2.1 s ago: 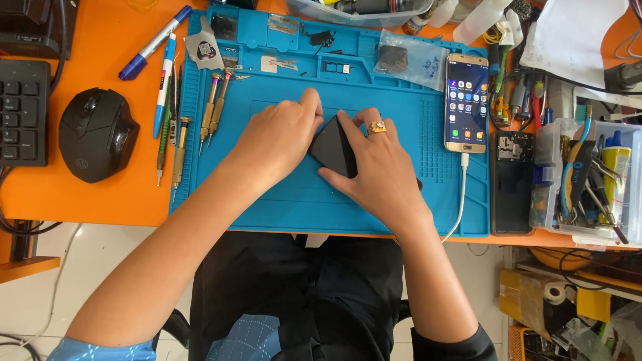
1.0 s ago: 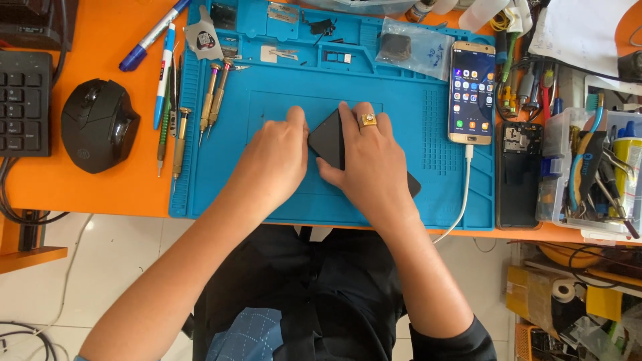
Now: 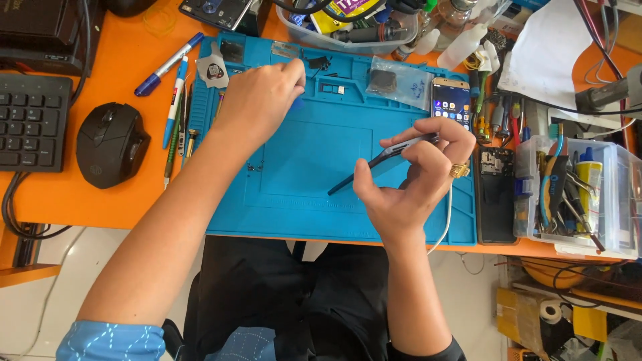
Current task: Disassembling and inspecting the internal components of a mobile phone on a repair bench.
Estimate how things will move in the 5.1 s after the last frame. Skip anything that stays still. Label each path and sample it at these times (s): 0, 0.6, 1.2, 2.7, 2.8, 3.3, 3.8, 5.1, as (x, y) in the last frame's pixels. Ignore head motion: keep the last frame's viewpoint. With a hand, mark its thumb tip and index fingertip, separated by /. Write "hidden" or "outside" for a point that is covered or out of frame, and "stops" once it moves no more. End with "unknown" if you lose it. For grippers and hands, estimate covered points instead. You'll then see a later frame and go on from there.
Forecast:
black smartphone under repair: (385, 158) (377, 164) (392, 155) (372, 183) (369, 187) (369, 181) (390, 192) (373, 186)
blue pry pick: (297, 102) (313, 88) (330, 73) stops
black plastic phone frame: (385, 158) (378, 164) (395, 153) (376, 183) (373, 187) (374, 180) (397, 197) (376, 188)
left hand: (299, 89)/(290, 87) (317, 65)/(328, 73) (380, 150)/(380, 153) (347, 189)/(334, 197) (340, 187)/(324, 199) (314, 182)/(318, 191) (373, 218)/(380, 196) (337, 219)/(355, 163)
right hand: (372, 154)/(406, 156) (382, 152)/(424, 155) (382, 152)/(407, 158) (359, 196)/(381, 200) (353, 191)/(380, 201) (358, 194)/(387, 195) (366, 218)/(415, 206) (399, 224)/(427, 172)

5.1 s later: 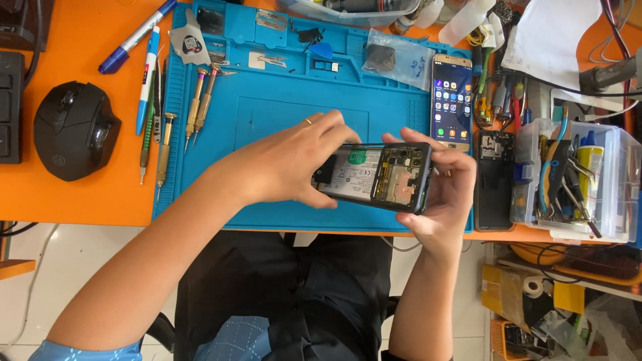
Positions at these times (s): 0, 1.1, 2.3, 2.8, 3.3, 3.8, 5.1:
black smartphone under repair: (371, 174) (326, 164) (326, 164) (326, 164) (326, 159) (324, 162) (334, 170)
black plastic phone frame: (373, 175) (332, 96) (403, 57) (408, 61) stops
black motherboard cover plate: (496, 148) (496, 148) (530, 148) (362, 181) (364, 157) (363, 158) (458, 170)
left hand: (333, 210)/(352, 149) (310, 139)/(309, 71) (383, 93)/(381, 83) (358, 212)/(357, 175) (361, 182)/(359, 142) (357, 187)/(362, 136) (345, 135)/(366, 132)
right hand: (402, 218)/(432, 161) (409, 159)/(419, 133) (553, 149)/(551, 155) (368, 190)/(370, 199) (413, 165)/(407, 144) (402, 160)/(392, 143) (471, 190)/(483, 154)

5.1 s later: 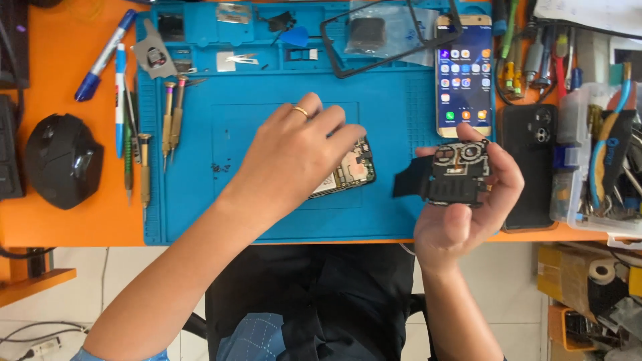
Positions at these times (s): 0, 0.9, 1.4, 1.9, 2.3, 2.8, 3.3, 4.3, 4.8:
black motherboard cover plate: (453, 172) (453, 179) (455, 161) (452, 153) (449, 152) (447, 153) (446, 152) (375, 101) (369, 99)
black curved tweezers: (132, 120) (243, 132) (310, 139) (315, 137) (315, 138) (315, 137) (317, 138) (340, 139) (341, 140)
left hand: (325, 136)/(347, 131) (120, 77)/(109, 86) (328, 145)/(330, 134) (334, 140)/(335, 133) (334, 141)/(335, 134) (334, 140)/(335, 135) (335, 141)/(336, 137) stops
right hand: (462, 204)/(486, 151) (473, 197)/(472, 143) (466, 196)/(455, 146) (460, 193)/(449, 146) (456, 193)/(445, 146) (453, 192)/(444, 148) (453, 191)/(443, 146) (373, 139)/(361, 108) (371, 138)/(360, 106)

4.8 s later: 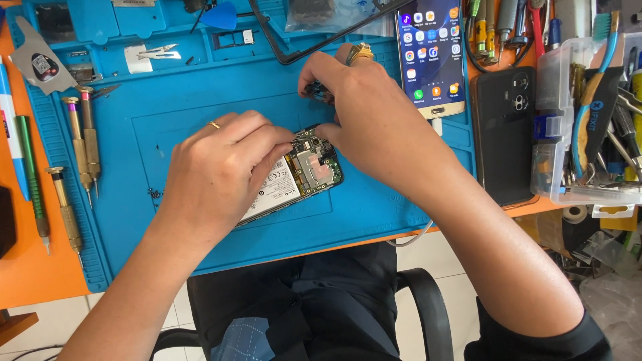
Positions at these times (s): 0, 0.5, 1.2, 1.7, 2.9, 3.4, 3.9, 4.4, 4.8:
black smartphone under repair: (281, 179) (281, 179) (281, 179) (281, 179) (281, 179) (281, 179) (281, 179) (277, 179) (270, 196)
black motherboard cover plate: (319, 92) (317, 92) (316, 92) (316, 92) (358, 160) (385, 197) (405, 224) (420, 245) (379, 220)
black curved tweezers: (296, 140) (296, 140) hidden hidden (105, 226) (38, 300) (44, 255) (51, 205) (51, 205)
left hand: (290, 142)/(286, 143) (288, 142)/(287, 141) (290, 146)/(291, 144) (283, 143)/(292, 142) (114, 224)/(109, 215) (81, 296)/(108, 245) (27, 213)/(19, 180) (274, 209)/(248, 182) (285, 227)/(267, 181)
right hand: (331, 132)/(312, 99) (329, 132)/(309, 96) (328, 131)/(309, 92) (329, 131)/(309, 93) (322, 169)/(313, 159) unknown

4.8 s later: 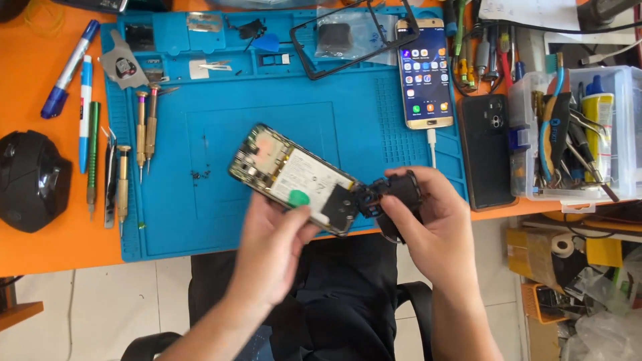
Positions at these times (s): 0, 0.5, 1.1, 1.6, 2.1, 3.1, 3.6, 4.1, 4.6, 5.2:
black smartphone under repair: (296, 180) (306, 180) (306, 180) (303, 192) (297, 189) (303, 189) (306, 190) (311, 188) (316, 188) (321, 190)
black motherboard cover plate: (388, 201) (358, 202) (287, 217) (290, 196) (261, 195) (263, 195) (263, 195) (266, 194) (271, 192) (275, 189)
left hand: (307, 207)/(292, 171) (336, 299)/(347, 275) (292, 251)/(280, 176) (282, 228)/(271, 152) (263, 225)/(239, 183) (255, 217)/(250, 202) (261, 212)/(245, 210) (262, 205)/(253, 181) (266, 212)/(252, 185) (266, 208)/(257, 182)
right hand: (386, 198)/(391, 178) (351, 208)/(365, 170) (294, 239)/(298, 196) (301, 224)/(301, 193) (275, 225)/(269, 199) (273, 222)/(267, 193) (279, 207)/(267, 191) (281, 210)/(269, 172) (291, 218)/(287, 201) (292, 223)/(288, 210)

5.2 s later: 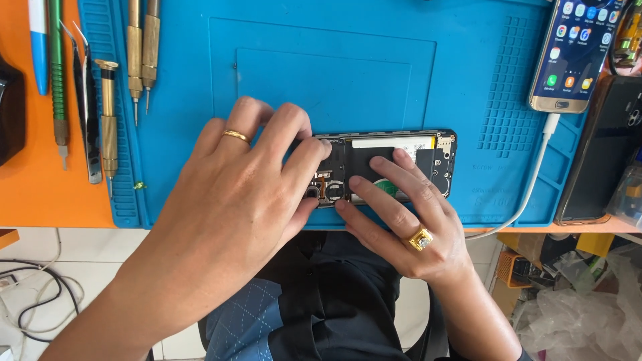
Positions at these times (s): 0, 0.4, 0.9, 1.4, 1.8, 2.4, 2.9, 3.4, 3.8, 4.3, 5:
black smartphone under repair: (379, 168) (376, 169) (371, 171) (372, 168) (370, 167) (370, 166) (368, 171) (381, 180) (381, 180) (381, 180) (370, 178)
black plastic phone frame: outside outside outside outside outside outside outside outside (509, 83) (469, 329) (376, 194)
left hand: (310, 188)/(307, 154) (306, 193)/(315, 145) (311, 142)/(294, 144) (299, 134)/(297, 140) (259, 167)/(292, 170) (276, 181)/(296, 176) (261, 181)/(276, 179) outside (471, 130)/(454, 127) (382, 260)/(422, 232) (327, 208)/(330, 147)
right hand: (346, 217)/(342, 199) (341, 221)/(340, 200) (332, 227)/(339, 206) (325, 236)/(338, 205) (325, 228)/(335, 200) (316, 232)/(324, 185) (316, 228)/(317, 185) (379, 197)/(382, 192) (538, 163)/(498, 120) (467, 306)/(428, 323) (409, 219)/(413, 162)

